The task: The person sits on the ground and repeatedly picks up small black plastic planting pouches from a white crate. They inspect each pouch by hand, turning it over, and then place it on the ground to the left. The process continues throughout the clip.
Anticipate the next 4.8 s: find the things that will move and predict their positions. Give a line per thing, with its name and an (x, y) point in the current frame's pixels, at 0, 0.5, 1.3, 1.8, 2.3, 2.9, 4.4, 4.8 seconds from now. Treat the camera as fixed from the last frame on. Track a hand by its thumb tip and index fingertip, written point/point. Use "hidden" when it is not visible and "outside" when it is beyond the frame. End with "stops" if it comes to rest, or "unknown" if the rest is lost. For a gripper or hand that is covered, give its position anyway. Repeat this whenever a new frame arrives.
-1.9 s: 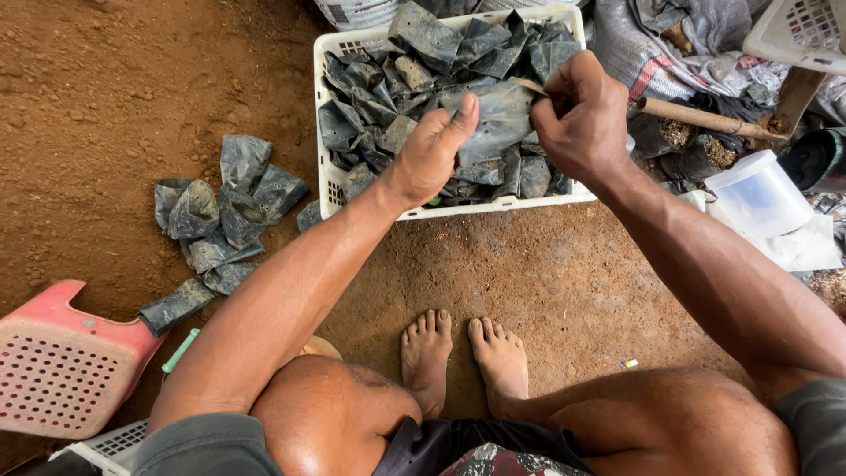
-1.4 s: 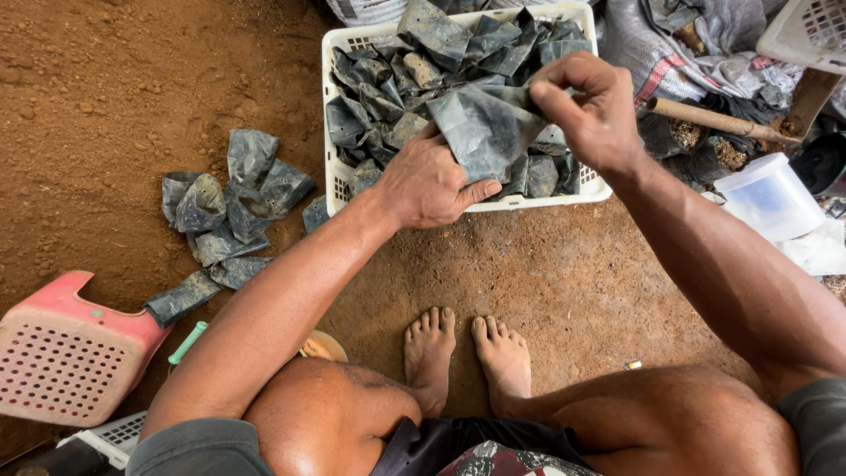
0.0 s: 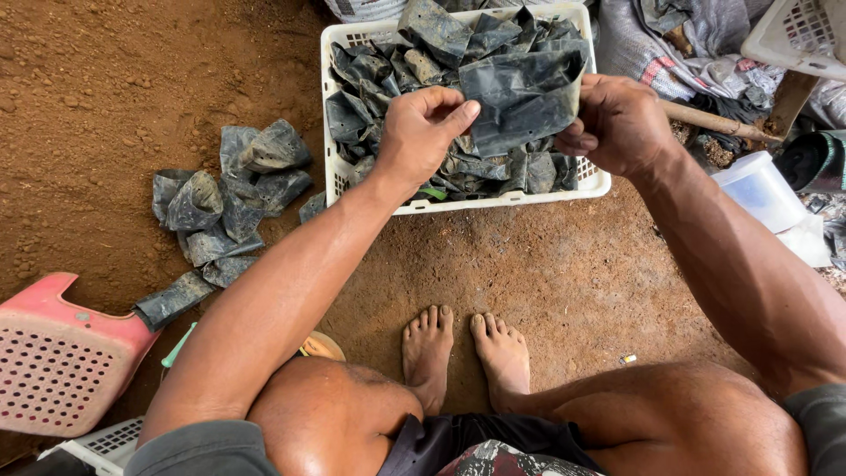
black plastic planting pouch: (521, 99) (509, 90) (486, 70) (468, 104) (243, 168) (248, 215) stops
black plastic planting pouch: hidden hidden hidden hidden hidden (492, 63) (528, 90) (516, 105)
left hand: (475, 112)/(471, 114) (488, 111)/(475, 124) (474, 127)/(456, 164) (463, 120)/(466, 153) (218, 131)/(207, 171) (429, 106)/(431, 114) (462, 121)/(469, 93) (489, 124)/(478, 139)
right hand: (577, 104)/(571, 113) (548, 93)/(538, 88) (565, 82)/(564, 69) (533, 76)/(537, 85) (470, 94)/(469, 87) (522, 60)/(515, 53) (589, 91)/(585, 105) (568, 104)/(553, 114)

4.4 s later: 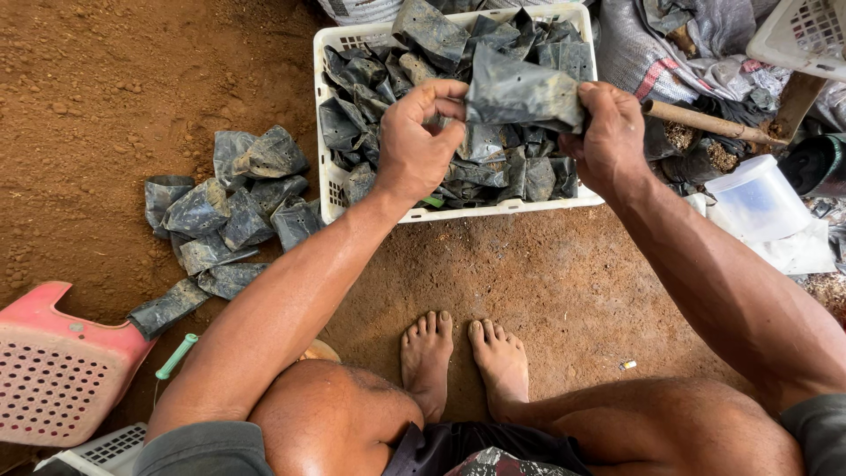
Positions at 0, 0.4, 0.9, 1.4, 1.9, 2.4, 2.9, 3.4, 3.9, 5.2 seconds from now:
black plastic planting pouch: (524, 93) (511, 109) (496, 113) (485, 123) (281, 118) (179, 141) (207, 202) stops
black plastic planting pouch: hidden hidden hidden hidden hidden (328, 103) (415, 111) (459, 111) (508, 115) (503, 142)
left hand: (456, 124)/(463, 95) (484, 128)/(473, 143) (500, 168)/(492, 158) (477, 165)/(485, 173) (306, 137)/(313, 166) (233, 148)/(225, 145) (422, 107)/(423, 73) (465, 100)/(444, 93) (476, 112)/(491, 98) (490, 167)/(477, 149)
right hand: (586, 91)/(582, 106) (564, 105)/(549, 115) (552, 107)/(550, 108) (547, 113)/(544, 98) (451, 113)/(446, 106) (352, 112)/(355, 121) (437, 70)/(439, 84) (487, 124)/(489, 143) (515, 99)/(522, 111) (544, 144)/(539, 151)

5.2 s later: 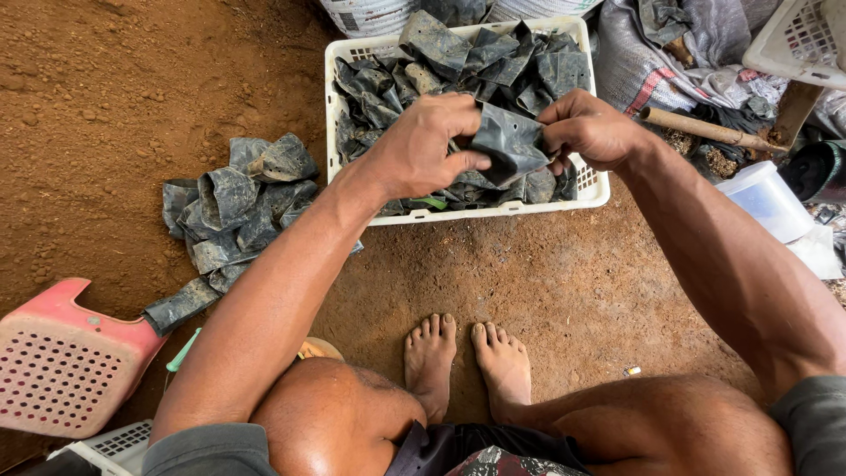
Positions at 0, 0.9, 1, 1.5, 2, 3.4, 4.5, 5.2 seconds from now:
black plastic planting pouch: (506, 143) (474, 118) (475, 115) (391, 88) (232, 143) (272, 255) stops
black plastic planting pouch: hidden hidden hidden hidden (396, 115) (518, 105) (510, 128) (520, 120)
left hand: (493, 167)/(481, 151) (460, 115)/(469, 136) (474, 140)/(479, 132) (357, 93)/(393, 88) (254, 140)/(245, 158) (481, 105)/(478, 115) (466, 108)/(457, 128) (495, 160)/(496, 136)
right hand: (548, 148)/(543, 155) (530, 98)/(531, 104) (531, 95)/(537, 109) (484, 83)/(479, 76) (408, 105)/(398, 108) (575, 87)/(569, 97) (539, 113)/(535, 125) (592, 90)/(592, 82)

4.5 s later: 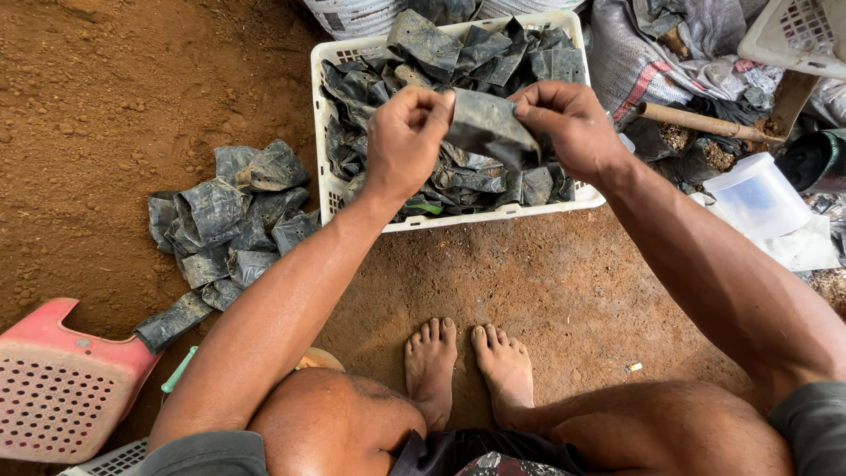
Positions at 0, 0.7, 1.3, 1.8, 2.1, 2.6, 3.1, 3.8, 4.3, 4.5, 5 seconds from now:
black plastic planting pouch: (489, 127) (494, 119) (485, 106) (473, 117) (471, 114) (467, 128) (424, 140) (179, 320) stops
black plastic planting pouch: hidden hidden hidden hidden hidden hidden hidden (415, 119) (397, 141) (441, 140) (487, 140)
left hand: (446, 107)/(438, 128) (475, 159)/(475, 135) (489, 147)/(491, 148) (468, 143)/(470, 164) (466, 141)/(486, 142) (470, 165)/(492, 143) (454, 171)/(460, 138) (303, 167)/(284, 191) (382, 139)/(373, 128) (424, 124)/(417, 116) (441, 99)/(442, 147)
right hand: (520, 110)/(516, 122) (568, 86)/(567, 78) (546, 93)/(539, 59) (544, 145)/(534, 56) (558, 129)/(548, 44) (533, 118)/(518, 100) (514, 152)/(534, 66) (426, 145)/(431, 116) (467, 106)/(449, 97) (498, 104)/(478, 99) (534, 128)/(533, 129)

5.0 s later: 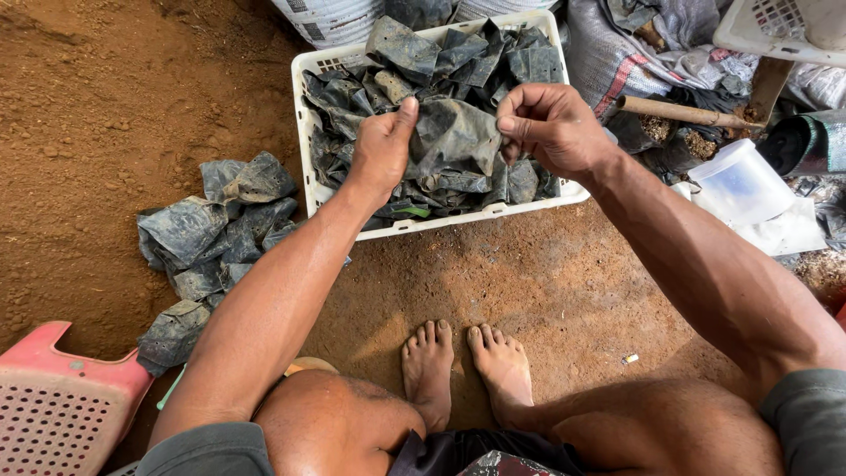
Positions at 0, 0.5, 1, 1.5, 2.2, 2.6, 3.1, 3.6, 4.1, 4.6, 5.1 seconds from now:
black plastic planting pouch: (455, 136) (462, 127) (452, 147) (442, 124) (453, 126) (276, 120) (204, 265) stops
black plastic planting pouch: hidden hidden hidden hidden hidden hidden (433, 119) (436, 106) (443, 135) (439, 135) (432, 126)
left hand: (413, 100)/(418, 147) (435, 121)/(419, 143) (415, 110)/(422, 126) (432, 115)/(421, 138) (435, 133)/(463, 144) (238, 110)/(264, 149) (330, 161)/(320, 176) (421, 120)/(418, 131) (443, 143)/(448, 130) (420, 140)/(436, 124) (405, 125)/(413, 122)
right hand: (504, 123)/(503, 124) (509, 116)/(514, 119) (505, 128)/(510, 130) (510, 126)/(521, 109) (497, 128)/(503, 138) (476, 133)/(482, 139) (451, 116)/(448, 122) (492, 117)/(486, 108) (474, 111)/(474, 118) (480, 114)/(482, 119) (492, 108)/(491, 120)

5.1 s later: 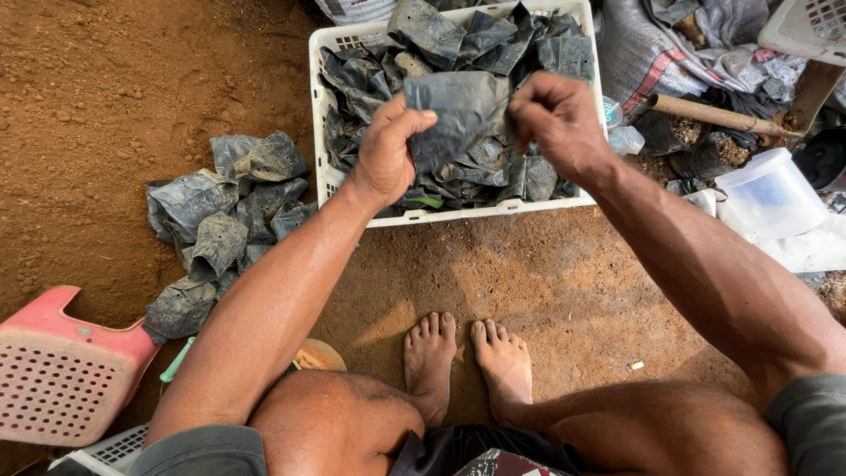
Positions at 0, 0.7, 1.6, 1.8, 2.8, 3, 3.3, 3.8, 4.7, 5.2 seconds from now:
black plastic planting pouch: (457, 116) (476, 91) (335, 104) (221, 138) (205, 231) stops
black plastic planting pouch: (427, 32) (427, 32) (427, 32) (427, 32) (491, 80) (496, 95) (496, 95) (508, 72) (370, 78) (211, 178)
black plastic planting pouch: hidden hidden hidden hidden hidden hidden hidden hidden (466, 110) (478, 85)
left hand: (429, 113)/(438, 111) (428, 99)/(422, 102) (292, 95)/(304, 108) (187, 115)/(189, 128) (463, 101)/(455, 72) (465, 113)/(464, 94) (460, 111)/(460, 102) (451, 87)/(447, 122) (336, 75)/(378, 101) (318, 132)/(310, 124)
right hand: (520, 102)/(518, 114) (536, 93)/(533, 102) (448, 105)/(438, 93) (454, 62)/(447, 55) (514, 112)/(501, 105) (543, 75)/(536, 60) (540, 77)/(539, 89) (566, 66)/(563, 72) (518, 103)/(511, 101) (503, 125)/(501, 129)

